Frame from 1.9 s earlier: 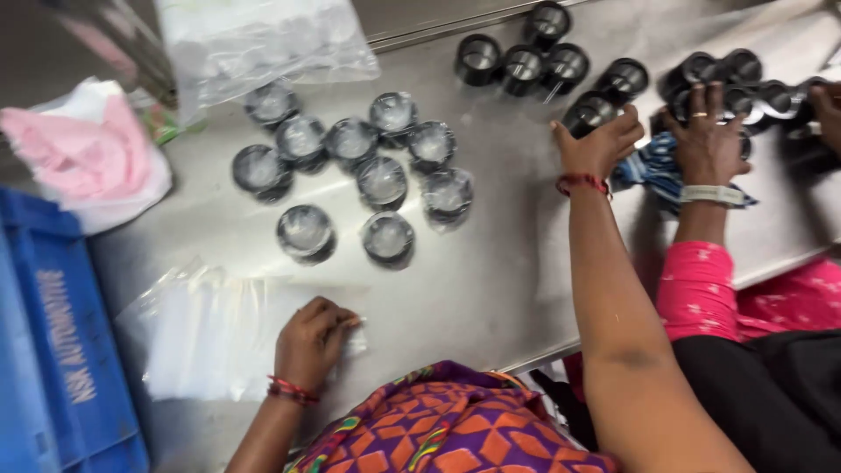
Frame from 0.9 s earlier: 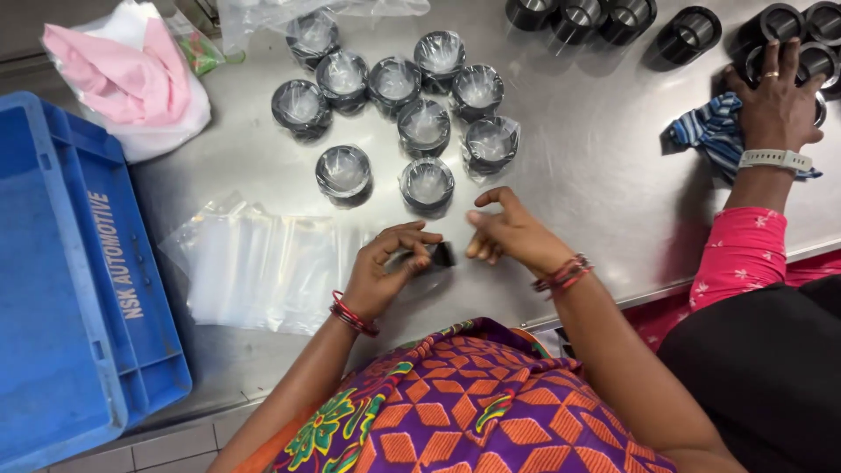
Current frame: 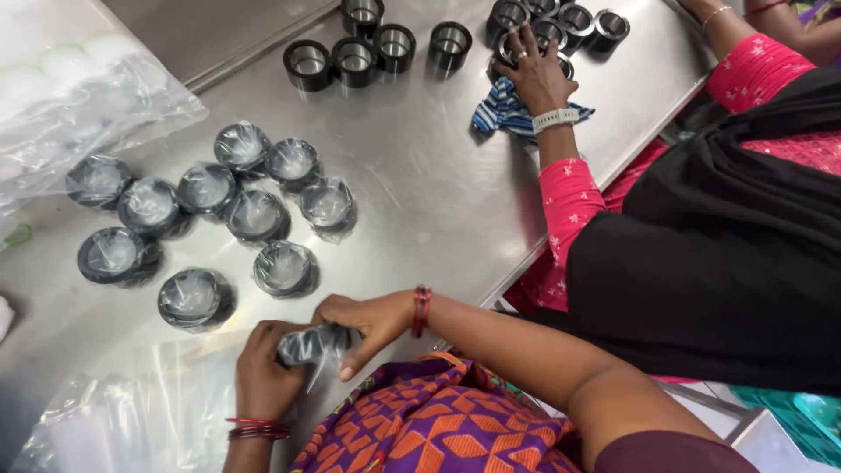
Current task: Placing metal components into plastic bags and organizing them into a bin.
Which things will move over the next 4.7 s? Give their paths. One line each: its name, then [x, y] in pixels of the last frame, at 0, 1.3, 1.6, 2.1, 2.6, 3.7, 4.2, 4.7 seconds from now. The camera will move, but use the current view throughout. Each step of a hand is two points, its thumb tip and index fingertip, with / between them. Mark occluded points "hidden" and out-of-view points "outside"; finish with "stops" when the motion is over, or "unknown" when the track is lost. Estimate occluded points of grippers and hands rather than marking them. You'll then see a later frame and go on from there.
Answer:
black metal ring: [310, 346] [191, 313] stops
black metal ring: [307, 63] [313, 76] [334, 110] [378, 279] hidden [252, 284] stops
black metal ring: [352, 60] [352, 60] [352, 60] [352, 60] [352, 60] [352, 60] [353, 98] [376, 199]
small clear plastic bag: hidden [278, 396] [290, 378] [311, 353] [322, 333] hidden hidden hidden
small clear plastic bag: hidden hidden hidden hidden hidden hidden [273, 384] [290, 388]
left hand: [304, 356]/[301, 327] [280, 385]/[278, 374] [288, 367]/[282, 362] [307, 348]/[307, 345] [302, 341]/[296, 339] [228, 417]/[221, 403] [273, 383]/[268, 379] [290, 373]/[280, 366]
right hand: [348, 371]/[320, 333] [307, 86]/[287, 20] [358, 139]/[322, 88] [393, 307]/[368, 254] [355, 346]/[312, 294] [309, 272]/[283, 227] [376, 131]/[347, 76] [373, 229]/[391, 158]

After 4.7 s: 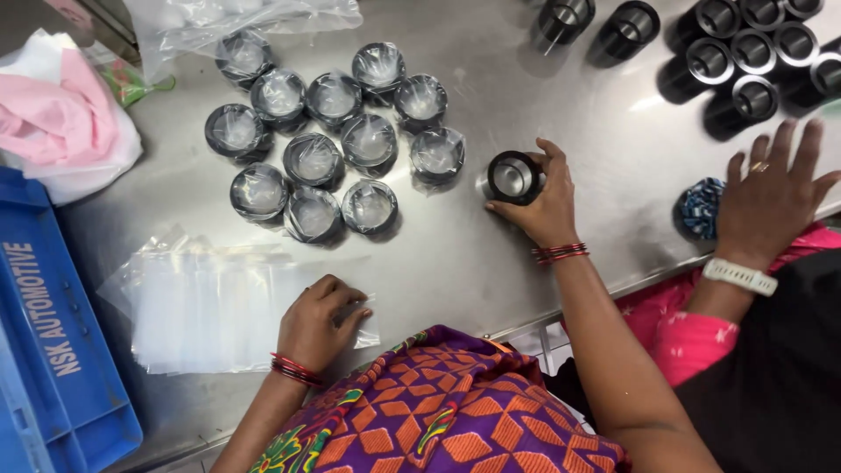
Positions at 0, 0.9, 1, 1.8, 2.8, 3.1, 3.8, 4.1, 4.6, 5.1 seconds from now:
black metal ring: [514, 179] [414, 289] [390, 298] [393, 295] [427, 239] stops
black metal ring: [565, 17] [565, 17] [565, 17] [565, 17] [557, 48] [543, 174] [423, 275] [353, 333] [362, 317] [360, 214]
small clear plastic bag: [361, 326] [375, 295] [376, 292] [403, 295] hidden hidden hidden hidden hidden hidden
small clear plastic bag: hidden hidden hidden hidden [331, 339] [371, 319] [405, 311] [384, 326] [384, 296] hidden
left hand: [366, 311]/[359, 301] [366, 291]/[365, 287] [369, 293]/[368, 288] [389, 294]/[386, 272] [343, 319]/[340, 315] [365, 305]/[366, 301] [389, 311]/[388, 309] [360, 324]/[358, 311] [376, 311]/[365, 291] [305, 322]/[304, 315]
right hand: [489, 207]/[541, 140] [418, 282]/[434, 237] [425, 265]/[431, 240] [417, 316]/[404, 280] [538, 78]/[573, 32] [527, 196]/[555, 151] [437, 322]/[426, 290] [375, 308]/[380, 285] [386, 329]/[383, 291] [390, 255]/[394, 214]

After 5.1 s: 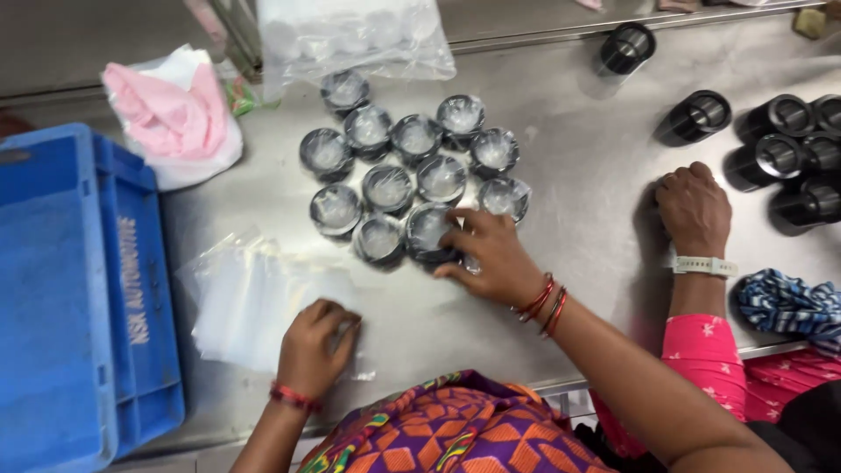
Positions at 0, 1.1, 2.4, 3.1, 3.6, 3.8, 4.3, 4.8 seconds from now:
black metal ring: [432, 231] [410, 244] stops
black metal ring: [627, 49] [572, 285] [381, 321] [354, 239] [348, 235] stops
black metal ring: [698, 117] [698, 117] [698, 117] [698, 117] [678, 127] [624, 155] [437, 340] [440, 314]
small clear plastic bag: [357, 355] [415, 333] [391, 330] hidden hidden hidden hidden hidden
small clear plastic bag: hidden hidden hidden [321, 361] [341, 350] [351, 343] [373, 333] [370, 341]
left hand: [353, 326]/[354, 320] [409, 325]/[406, 319] [379, 317]/[380, 296] [323, 334]/[322, 330] [345, 336]/[342, 328] [351, 325]/[348, 324] [369, 329]/[368, 323] [351, 307]/[350, 305]
right hand: [440, 276]/[450, 238] [553, 302]/[588, 244] [393, 361]/[388, 312] [401, 288]/[382, 250] [645, 142]/[705, 103] [603, 176]/[639, 134] [447, 364]/[452, 301] [367, 357]/[367, 293]

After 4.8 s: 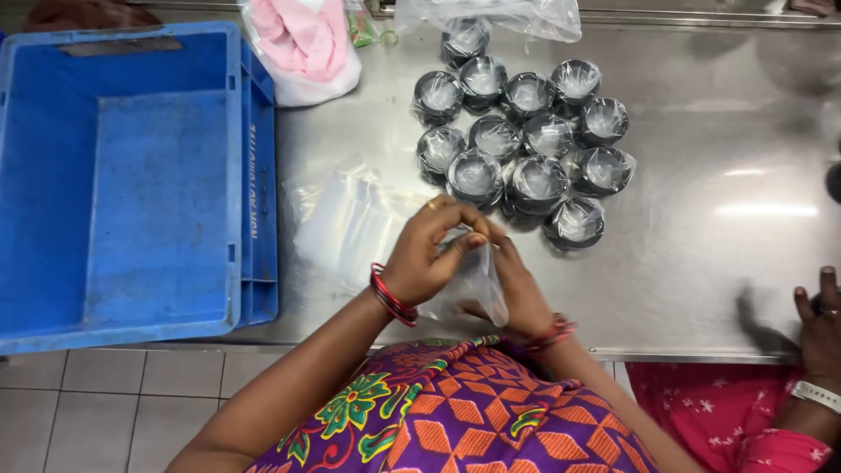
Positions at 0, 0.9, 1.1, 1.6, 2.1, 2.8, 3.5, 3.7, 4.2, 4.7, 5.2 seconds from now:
black metal ring: hidden hidden hidden hidden [479, 219] [245, 246] [153, 300] [118, 305] [85, 314] [84, 310] [83, 306]
black metal ring: [574, 223] [574, 223] [574, 223] [574, 223] [559, 262] [272, 239] [174, 297] [136, 301] [114, 311] [113, 306] [113, 302]
black metal ring: [474, 177] [474, 177] [483, 183] [495, 214] [480, 208] [188, 259] [102, 307] [61, 311] [41, 318] [44, 306] [44, 306]
black metal ring: [558, 267] [572, 222] [610, 176] [593, 236] [574, 250] [262, 232] [184, 294] [144, 299] stops
bagged black metal ring: [442, 150] [442, 150] [442, 150] [442, 150] [442, 150] [442, 150] [442, 150] [442, 150] [442, 150] [442, 150] [414, 158]
bagged black metal ring: [438, 96] [438, 96] [438, 96] [438, 96] [438, 96] [438, 96] [438, 96] [438, 96] [438, 96] [438, 96] [411, 109]
small clear plastic bag: [481, 282] [556, 224] hidden hidden hidden hidden hidden hidden hidden hidden hidden
left hand: [487, 244]/[485, 242] [518, 259]/[524, 186] [492, 207]/[485, 138] [489, 233]/[487, 184] [485, 234]/[478, 191] [219, 268]/[218, 201] [170, 258]/[191, 261] [125, 269]/[135, 275] [101, 275]/[107, 269] [222, 176]/[224, 141] [384, 125]/[399, 86]
right hand: [460, 299]/[471, 239] [560, 236]/[564, 210] [605, 184]/[605, 157] [580, 273]/[595, 236] [547, 271]/[567, 222] [289, 248]/[293, 173] [152, 272]/[165, 249] [100, 256]/[143, 262] [33, 285]/[102, 260] [402, 169]/[422, 116] [403, 182]/[414, 134]

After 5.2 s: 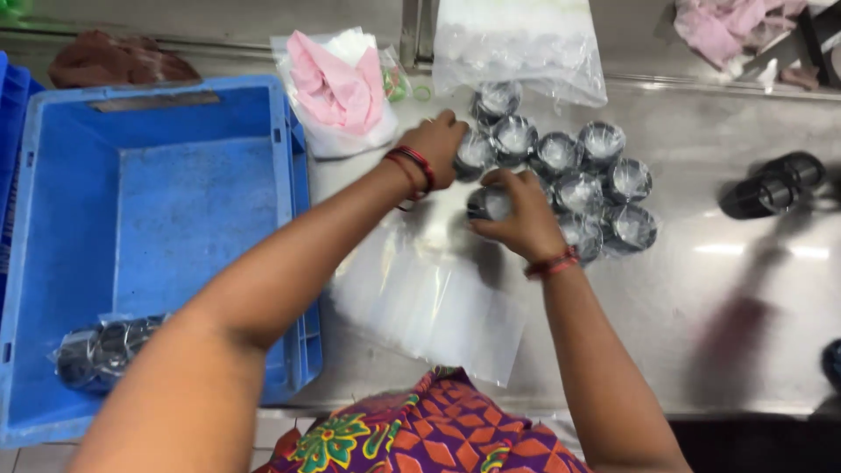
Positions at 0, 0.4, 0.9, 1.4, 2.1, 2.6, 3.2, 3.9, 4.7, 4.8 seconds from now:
black metal ring: [555, 252] [555, 252] [555, 252] [555, 252] [555, 252] [555, 252] [523, 243] [447, 247] [177, 280] [166, 295]
black metal ring: [582, 236] [582, 236] [582, 236] [582, 236] [582, 236] [582, 236] [529, 226] [407, 255] hidden hidden
bagged black metal ring: hidden hidden [446, 195] hidden hidden [239, 342] stops
bagged black metal ring: [490, 205] [511, 187] [474, 192] [198, 353] [268, 341] hidden hidden [274, 340] stops
bagged black metal ring: [470, 152] [474, 176] [417, 194] hidden hidden hidden hidden [225, 338] stops
bagged black metal ring: [578, 194] [578, 194] [578, 194] [578, 194] [578, 194] [578, 194] [577, 200] [481, 251] [170, 278] [155, 293]
bagged black metal ring: [631, 229] [631, 229] [631, 229] [631, 229] [631, 229] [627, 219] [589, 193] [519, 248] [212, 268] [199, 280]
left hand: [446, 168]/[462, 131] [472, 206]/[480, 158] [425, 223]/[414, 168] [186, 399]/[233, 321] [271, 367]/[292, 305] [565, 296]/[576, 206] [551, 259]/[553, 213] [450, 290]/[415, 220] [178, 226]/[190, 231] [174, 241]/[179, 247]
right hand: [471, 226]/[483, 179] [505, 210]/[519, 162] [451, 213]/[465, 159] [200, 389]/[163, 324] [307, 370]/[291, 350] [598, 227]/[647, 200] [560, 221]/[596, 161] [485, 286]/[500, 205] [174, 237]/[202, 233] [164, 237]/[199, 239]

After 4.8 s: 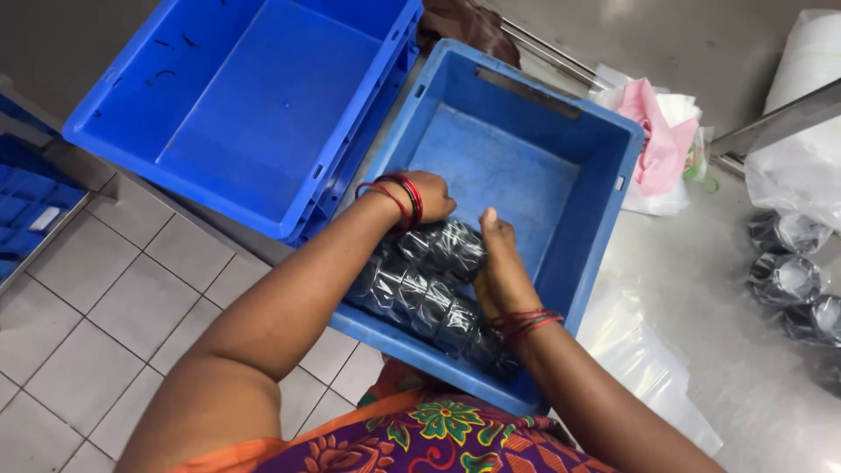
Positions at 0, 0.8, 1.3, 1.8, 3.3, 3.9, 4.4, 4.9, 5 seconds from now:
black metal ring: [415, 242] hidden hidden [476, 234] hidden hidden hidden hidden hidden
bagged black metal ring: [442, 246] [509, 263] [566, 277] [566, 277] hidden hidden hidden hidden hidden
bagged black metal ring: [464, 250] [497, 259] [497, 259] [497, 259] hidden hidden hidden hidden hidden
bagged black metal ring: [812, 323] [812, 323] [827, 310] [794, 350] [488, 255] hidden hidden hidden hidden
bagged black metal ring: outside outside outside outside [509, 263] hidden hidden hidden hidden
bagged black metal ring: hidden outside outside outside [533, 272] hidden hidden hidden hidden
left hand: [450, 201]/[438, 204] [629, 257]/[656, 191] outside [796, 380]/[815, 335] [473, 280]/[512, 242] [552, 311]/[569, 277] unknown
right hand: [494, 210]/[479, 213] outside outside [840, 364]/outside [506, 290]/[540, 244] [666, 443]/[681, 391] outside outside outside

